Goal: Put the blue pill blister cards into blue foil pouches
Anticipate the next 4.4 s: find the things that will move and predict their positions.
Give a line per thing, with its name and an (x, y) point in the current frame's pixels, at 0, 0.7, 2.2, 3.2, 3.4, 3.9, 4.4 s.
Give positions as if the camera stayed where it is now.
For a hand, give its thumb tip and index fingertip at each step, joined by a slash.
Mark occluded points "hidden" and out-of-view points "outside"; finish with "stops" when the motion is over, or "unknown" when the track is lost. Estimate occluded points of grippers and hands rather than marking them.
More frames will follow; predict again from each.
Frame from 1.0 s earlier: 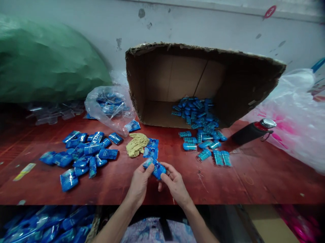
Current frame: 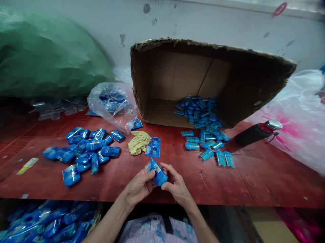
filled blue foil pouch: (158, 173) (152, 172) hidden (53, 168) stops
flat empty blue foil pouch: (153, 147) (153, 147) (153, 147) (153, 147) (153, 147) (153, 147) (151, 154)
left hand: (157, 170)/(160, 168) (148, 167)/(152, 169) (175, 139)/(172, 131) (164, 157)/(162, 145) (131, 148)/(128, 139) (138, 147)/(135, 141) (144, 160)/(141, 155)
right hand: (159, 185)/(161, 165) (163, 175)/(158, 167) unknown

